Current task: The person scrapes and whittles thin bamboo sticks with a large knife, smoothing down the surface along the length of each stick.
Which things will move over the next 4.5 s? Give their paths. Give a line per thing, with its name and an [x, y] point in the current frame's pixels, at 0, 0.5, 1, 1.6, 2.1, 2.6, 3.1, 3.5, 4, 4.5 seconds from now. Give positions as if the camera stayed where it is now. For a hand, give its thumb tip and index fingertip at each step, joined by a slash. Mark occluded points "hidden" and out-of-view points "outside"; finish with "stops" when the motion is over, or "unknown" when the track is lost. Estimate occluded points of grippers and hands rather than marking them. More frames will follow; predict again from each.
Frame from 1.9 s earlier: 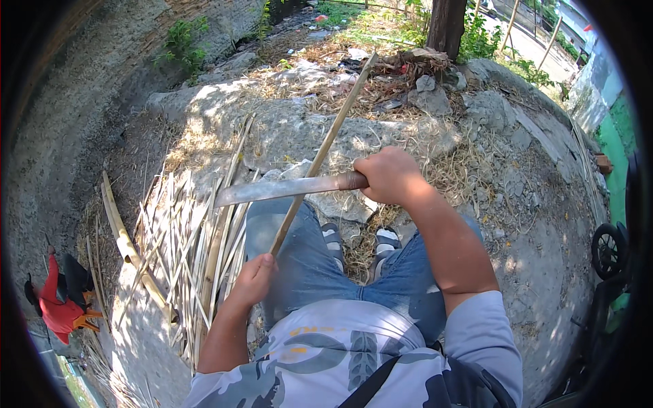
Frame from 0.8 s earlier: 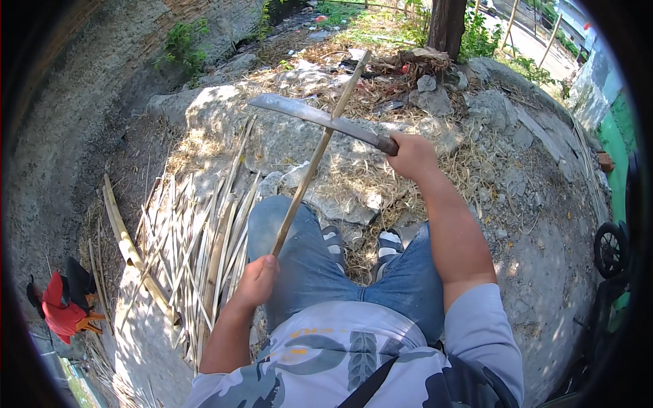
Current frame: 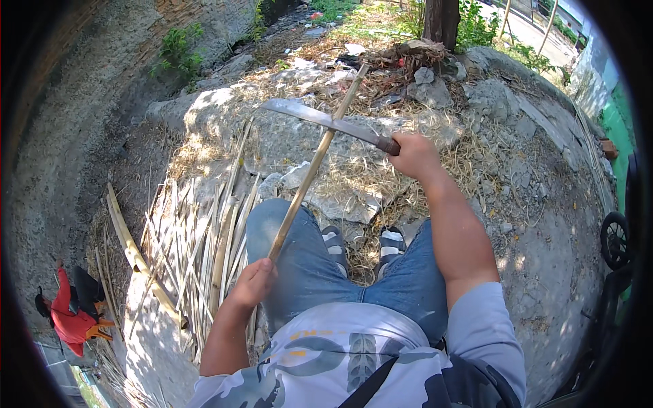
large knife with a brown handle: [334, 123] [304, 186] [313, 147] [346, 113] [299, 191] [342, 109] [304, 180] [345, 113] [305, 174] [347, 108]
right hand: [393, 156]/[395, 148] [370, 174]/[367, 166] [380, 163]/[379, 154] [398, 152]/[398, 146] [364, 176]/[360, 170] [392, 153]/[394, 146] [370, 175]/[368, 168] [391, 155]/[393, 148] [374, 171]/[372, 163] [399, 151]/[399, 143]

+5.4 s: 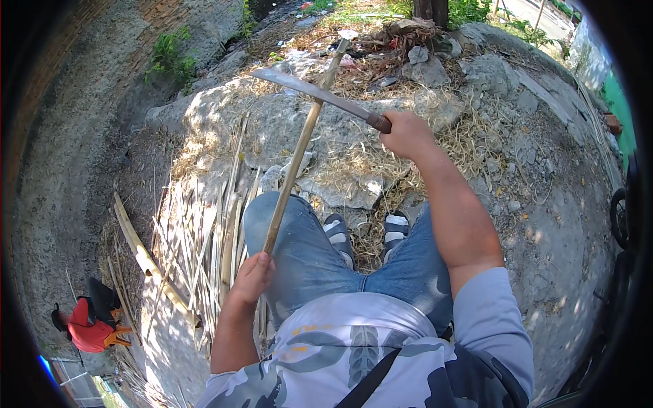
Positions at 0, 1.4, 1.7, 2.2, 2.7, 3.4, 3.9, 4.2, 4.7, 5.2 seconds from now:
large knife with a brown handle: [328, 97] [331, 93] [303, 141] [335, 115] [321, 108] [329, 116] [313, 89] [309, 127] [290, 175] [501, 187]
thin bamboo stick: [298, 155] [297, 167] [294, 174] [295, 198] [291, 197] [291, 202] [288, 185] [281, 184] [280, 177] [222, 169]
left hand: [263, 251]/[272, 268] [248, 277]/[255, 292] [248, 282]/[255, 297] [243, 293]/[247, 307] [238, 299]/[242, 315] [240, 303]/[246, 316] [238, 298]/[238, 309] [237, 289]/[238, 300] [234, 296]/[237, 308] [218, 285]/[228, 301]
right hand: [384, 136]/[386, 127] [390, 132]/[390, 125] [371, 150]/[370, 141] [396, 139]/[395, 132] [382, 139]/[381, 132] [379, 147]/[376, 134] [376, 131]/[382, 121] [370, 145]/[376, 135] [367, 146]/[368, 138] [496, 213]/[501, 214]

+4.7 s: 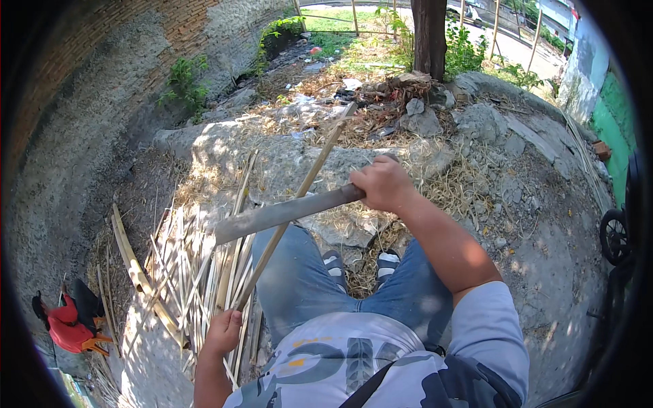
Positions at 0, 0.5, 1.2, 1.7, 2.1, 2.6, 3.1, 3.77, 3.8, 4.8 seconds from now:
large knife with a brown handle: [301, 207] [487, 224] [480, 139] [311, 194] [325, 187] [313, 202] [326, 188] [311, 216] [308, 224] [312, 207]
thin bamboo stick: [291, 209] [239, 195] [290, 197] [309, 211] [312, 220] [310, 218] [309, 219] [308, 215] stops
left hand: [237, 311]/[237, 324] [221, 301]/[229, 318] [251, 304]/[255, 323] [262, 310]/[265, 327] stops
right hand: [369, 187]/[370, 180] [483, 248]/[487, 249] [470, 199]/[477, 200] [371, 195]/[372, 185] [378, 194]/[380, 186] [368, 211]/[367, 202] [381, 203]/[379, 191] [364, 220]/[373, 208] [360, 225]/[370, 213] [370, 205]/[369, 196]

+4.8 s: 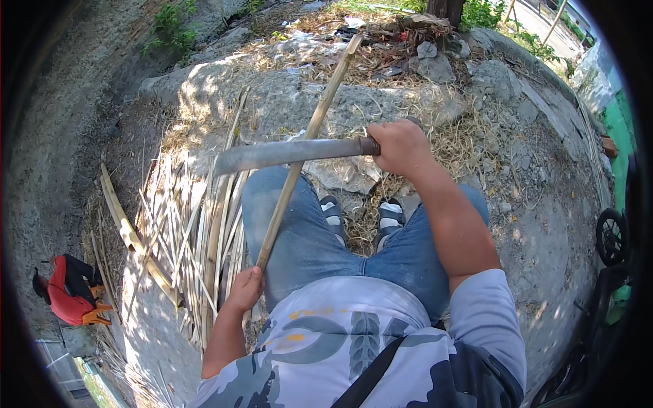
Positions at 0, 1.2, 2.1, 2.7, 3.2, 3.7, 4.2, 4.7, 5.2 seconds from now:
large knife with a brown handle: [310, 150] [306, 166] [301, 167] [322, 102] [310, 118] [290, 177] [289, 169] [295, 147] [298, 133]
thin bamboo stick: [300, 158] [303, 159] [296, 160] [296, 166] [285, 156] [285, 160] [288, 156] [285, 159] [286, 161]
left hand: [256, 266]/[261, 287] [256, 265]/[261, 285] [255, 262]/[262, 284] [256, 265]/[262, 284] [258, 241]/[267, 262] stops
right hand: [377, 150]/[377, 140] [373, 168]/[371, 153] [354, 177]/[366, 155] [370, 133]/[388, 126] [363, 147]/[377, 131] [345, 175]/[356, 151] [343, 175]/[358, 154] [346, 166]/[361, 146] [353, 154]/[366, 131]

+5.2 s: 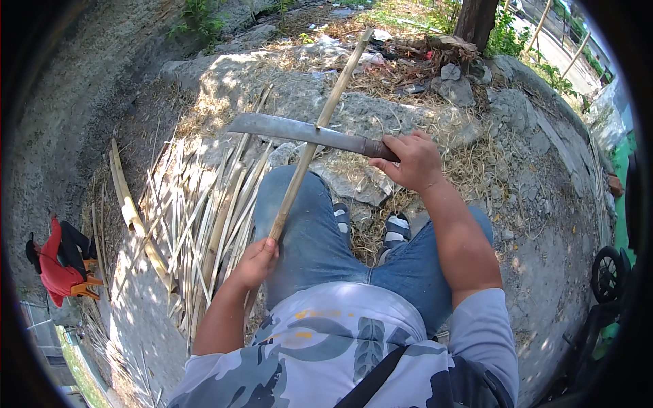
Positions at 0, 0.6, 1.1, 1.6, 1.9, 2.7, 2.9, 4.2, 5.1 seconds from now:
large knife with a brown handle: [321, 136] [324, 128] [315, 142] [301, 188] [353, 85] [364, 83] [326, 127] [301, 174] [321, 132]
thin bamboo stick: [304, 162] [301, 162] [298, 161] [298, 154] [302, 158] [307, 158] [302, 153] [311, 160] [309, 180]
left hand: [270, 237]/[276, 256] [269, 237]/[276, 256] [269, 238]/[274, 257] [266, 237]/[273, 258] [267, 236]/[272, 257] [269, 235]/[272, 257] [267, 235]/[271, 257] [276, 240]/[280, 263] [269, 253]/[268, 278]
right hand: [373, 164]/[387, 142] [374, 159]/[390, 142] [367, 175]/[377, 151] [352, 189]/[362, 161] [394, 136]/[409, 125] [402, 134]/[415, 127] [382, 154]/[396, 137] [361, 185]/[372, 158] [376, 171]/[386, 149]

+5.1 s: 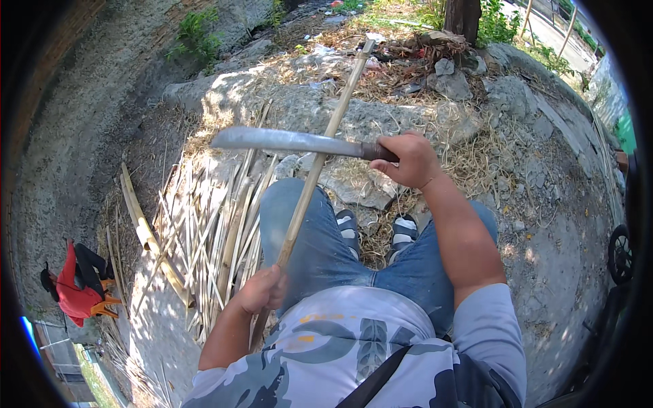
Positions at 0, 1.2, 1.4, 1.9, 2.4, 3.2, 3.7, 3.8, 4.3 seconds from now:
large knife with a brown handle: [314, 144] [304, 186] [334, 123] [336, 113] [305, 199] [354, 103] [308, 181] [332, 124] [399, 70]
thin bamboo stick: [308, 191] [314, 174] [315, 170] [305, 166] [315, 168] [291, 193] [295, 191] [286, 194] [246, 157]
left hand: [275, 263]/[275, 287] [272, 258]/[266, 269] [271, 256]/[266, 269] [263, 258]/[259, 269] [267, 257]/[262, 267] [245, 272]/[239, 282] [247, 268]/[242, 279] [236, 275]/[231, 286] [226, 270]/[233, 284]
right hand: [370, 176]/[379, 154] [357, 189]/[370, 169] [379, 154]/[393, 143] [380, 159]/[392, 141] [354, 198]/[367, 175] [390, 146]/[411, 140] [361, 184]/[379, 165] [386, 153]/[406, 147] [428, 112]/[431, 132]

